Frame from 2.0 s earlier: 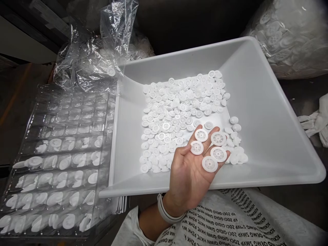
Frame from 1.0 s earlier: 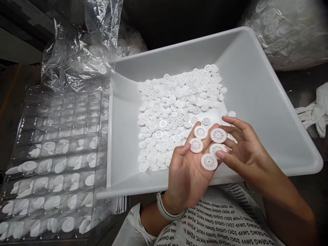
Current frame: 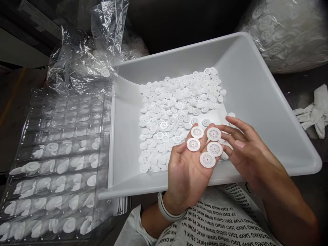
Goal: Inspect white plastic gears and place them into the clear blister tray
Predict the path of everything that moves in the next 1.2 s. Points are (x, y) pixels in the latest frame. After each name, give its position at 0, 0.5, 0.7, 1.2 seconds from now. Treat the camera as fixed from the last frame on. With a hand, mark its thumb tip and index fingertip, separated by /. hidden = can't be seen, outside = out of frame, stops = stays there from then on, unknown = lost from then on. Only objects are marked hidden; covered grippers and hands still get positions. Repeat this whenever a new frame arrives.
handful of white plastic gears: (206, 144) (224, 144) (227, 145) (224, 146)
left hand: (188, 139)/(197, 122) (223, 157)/(219, 129) (214, 147)/(189, 121) (196, 137)/(207, 121)
right hand: (234, 138)/(227, 119) (248, 128)/(221, 111) (255, 130)/(231, 108) (251, 133)/(234, 125)

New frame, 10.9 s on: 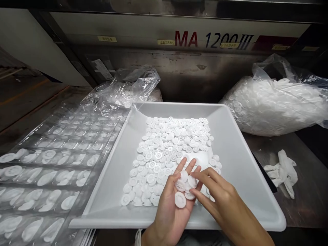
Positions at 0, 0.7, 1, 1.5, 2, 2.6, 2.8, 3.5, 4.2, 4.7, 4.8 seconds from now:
handful of white plastic gears: (185, 187) (191, 190) (191, 195) (192, 191) (193, 191) (193, 187) (192, 187) (196, 189) stops
left hand: (182, 172)/(185, 159) (189, 175)/(193, 162) (189, 176)/(196, 163) (184, 174)/(193, 163) (185, 174)/(193, 164) (187, 176)/(193, 164) (185, 175)/(194, 164) (192, 177)/(194, 163) (191, 177)/(193, 164) stops
right hand: (196, 189)/(190, 177) (199, 179)/(191, 161) (198, 190)/(192, 181) (213, 189)/(205, 191) (219, 191)/(208, 190) (194, 196)/(192, 188) (196, 194)/(190, 189) (215, 188)/(211, 172) (213, 181)/(212, 176) (214, 180)/(214, 180) (215, 188)/(213, 179)

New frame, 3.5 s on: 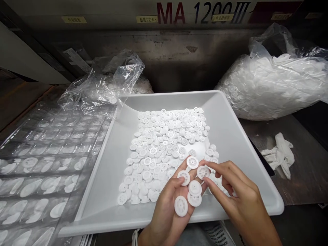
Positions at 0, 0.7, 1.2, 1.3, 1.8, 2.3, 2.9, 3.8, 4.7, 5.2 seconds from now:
left hand: (186, 173)/(189, 157) (185, 173)/(188, 158) (185, 174)/(189, 160) (185, 174)/(187, 160) (185, 174)/(187, 159) (183, 173)/(186, 157) (184, 172)/(187, 157) (183, 174)/(185, 158) (180, 172)/(189, 159) (178, 170)/(193, 158)
right hand: (210, 182)/(205, 165) (209, 175)/(208, 168) (210, 173)/(209, 173) (210, 181)/(208, 172) (203, 191)/(199, 190) (208, 188)/(206, 191) (204, 181)/(204, 169) (204, 209)/(197, 196) (195, 209)/(182, 197) (192, 210)/(182, 201)

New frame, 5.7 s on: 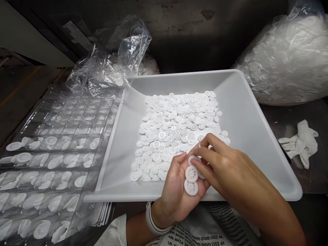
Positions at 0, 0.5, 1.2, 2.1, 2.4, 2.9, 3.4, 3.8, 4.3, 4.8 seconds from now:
handful of white plastic gears: (194, 173) (198, 164) (199, 164) (193, 162) (192, 162) (191, 161) (190, 160) stops
pair of white plastic gears: hidden hidden (225, 164) (231, 160) (231, 159) (231, 154) (230, 155) (226, 159) (226, 162) (231, 163)
left hand: (189, 151)/(206, 143) (190, 153)/(197, 140) (203, 164)/(197, 137) (193, 158)/(191, 136) (193, 158)/(190, 136) (192, 156)/(189, 136) (190, 158)/(186, 137) (189, 157)/(185, 136) stops
right hand: (198, 160)/(197, 163) (216, 166)/(217, 165) (228, 154)/(220, 150) (233, 157)/(238, 153) (232, 155)/(234, 153) (232, 154)/(229, 146) (228, 154)/(224, 149) (222, 160)/(217, 153) (219, 168)/(213, 152) (225, 168)/(216, 154)

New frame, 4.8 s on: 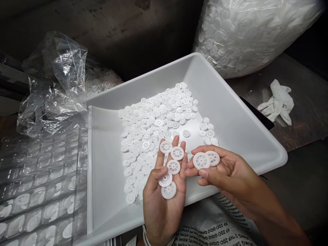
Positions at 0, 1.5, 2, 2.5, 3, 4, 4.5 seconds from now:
pair of white plastic gears: (206, 160) (204, 159) (188, 162) hidden hidden hidden hidden
left hand: (169, 167)/(162, 144) (170, 166)/(165, 143) (167, 161)/(171, 142) (168, 164)/(170, 143) (162, 162)/(170, 142) (173, 175)/(170, 142) (173, 176)/(169, 141)
right hand: (198, 170)/(192, 154) (204, 156)/(193, 152) (186, 168)/(174, 159) (185, 209)/(171, 197) (192, 205)/(174, 197) (198, 229)/(182, 198) (205, 201)/(184, 198)

